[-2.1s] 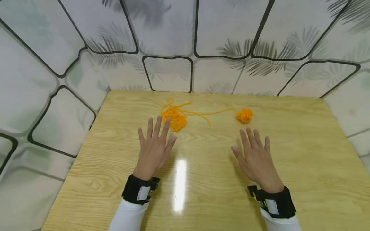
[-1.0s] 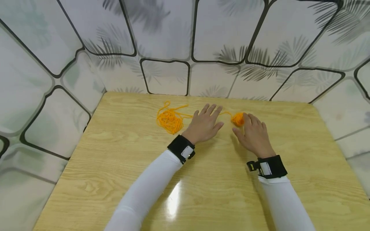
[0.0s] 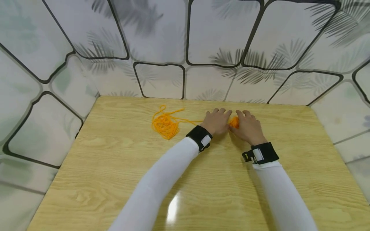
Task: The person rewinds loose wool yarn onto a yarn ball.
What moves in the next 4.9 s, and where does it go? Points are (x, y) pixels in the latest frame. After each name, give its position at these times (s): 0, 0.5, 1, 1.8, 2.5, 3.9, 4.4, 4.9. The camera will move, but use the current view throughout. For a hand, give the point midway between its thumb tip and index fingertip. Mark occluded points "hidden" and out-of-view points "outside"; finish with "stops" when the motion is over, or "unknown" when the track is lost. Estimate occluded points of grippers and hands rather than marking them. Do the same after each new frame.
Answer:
orange yarn ball: (234, 123) (234, 124) (234, 122) (228, 123) (220, 130) (217, 122) stops
left hand: (230, 118) (231, 124) (229, 121) (215, 120) (208, 127) (208, 145) stops
right hand: (234, 119) (233, 124) (231, 121) (226, 121) (218, 128) (218, 122) stops

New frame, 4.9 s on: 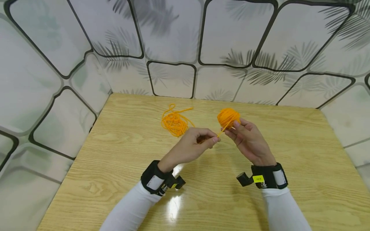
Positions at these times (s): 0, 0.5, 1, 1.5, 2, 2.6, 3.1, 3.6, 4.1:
orange yarn ball: (228, 118) (226, 116) (231, 119) (228, 140) (219, 151) (216, 145) (219, 132) (223, 118) (228, 109)
left hand: (218, 141) (221, 144) (215, 140) (206, 133) (205, 122) (207, 121) (210, 129) (210, 143) (213, 151)
right hand: (230, 120) (227, 117) (232, 117) (228, 139) (218, 149) (215, 143) (218, 131) (223, 117) (232, 108)

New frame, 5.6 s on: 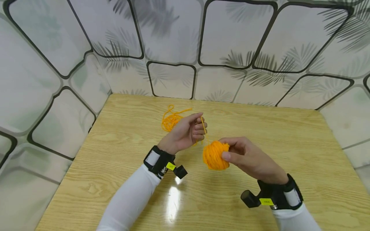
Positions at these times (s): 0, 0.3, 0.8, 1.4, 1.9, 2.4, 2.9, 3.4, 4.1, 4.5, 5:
orange yarn ball: (216, 155) (213, 160) (209, 160) (208, 145) (213, 127) (221, 114) (226, 107) (223, 112) (213, 153) (210, 157) (209, 153)
loose orange yarn: (172, 121) (170, 119) (168, 117) (171, 118) (183, 135) (185, 143) (185, 142) (184, 137) (190, 155) (187, 152) (187, 150)
left hand: (200, 118) (200, 112) (202, 106) (208, 116) (217, 148) (220, 176) (206, 162) (200, 145) (199, 126) (201, 119) (203, 120)
right hand: (217, 153) (214, 157) (209, 157) (208, 143) (213, 128) (222, 112) (228, 107) (225, 113) (215, 149) (211, 154) (211, 152)

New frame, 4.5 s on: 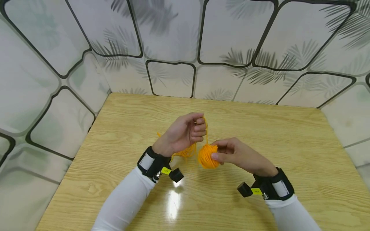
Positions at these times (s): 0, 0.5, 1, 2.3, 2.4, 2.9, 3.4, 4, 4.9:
orange yarn ball: (209, 157) (209, 153) (210, 145) (221, 116) (222, 115) (223, 115) (218, 136) (220, 132) (229, 114)
loose orange yarn: (187, 151) (186, 150) (188, 153) (184, 140) (184, 140) (184, 135) (180, 134) (181, 135) (185, 139)
left hand: (200, 119) (203, 119) (207, 129) (210, 159) (208, 157) (201, 143) (200, 130) (210, 132) (206, 146)
right hand: (210, 153) (211, 152) (211, 143) (223, 115) (223, 114) (225, 115) (221, 135) (224, 131) (231, 115)

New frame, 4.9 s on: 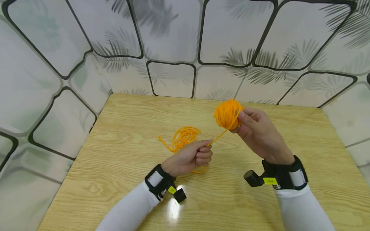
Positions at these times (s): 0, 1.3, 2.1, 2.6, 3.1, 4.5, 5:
orange yarn ball: (228, 114) (213, 160) (220, 130) (237, 109) (238, 109) (209, 149) (219, 129)
loose orange yarn: (186, 139) (187, 150) (183, 136) (185, 138) (185, 137) (188, 146) (183, 135)
left hand: (206, 146) (200, 118) (214, 146) (203, 151) (200, 144) (204, 116) (212, 142)
right hand: (230, 115) (212, 157) (222, 128) (240, 107) (242, 107) (208, 146) (219, 127)

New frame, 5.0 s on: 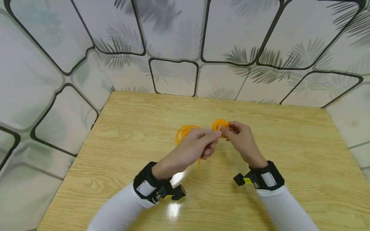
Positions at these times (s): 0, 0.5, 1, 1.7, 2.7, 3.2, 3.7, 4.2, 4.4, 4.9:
orange yarn ball: (221, 128) (228, 117) (236, 109) (221, 145) (211, 162) (214, 148) (217, 131) (227, 117) (230, 113) (230, 117)
loose orange yarn: (186, 134) (188, 138) (188, 138) (184, 131) (189, 147) (191, 151) (187, 134) (187, 142) (188, 142) (188, 136)
left hand: (214, 141) (209, 155) (203, 150) (197, 131) (196, 112) (199, 123) (206, 152) (208, 175) (209, 174) (200, 147)
right hand: (221, 126) (230, 115) (238, 106) (222, 142) (209, 158) (213, 146) (218, 129) (229, 115) (232, 112) (232, 118)

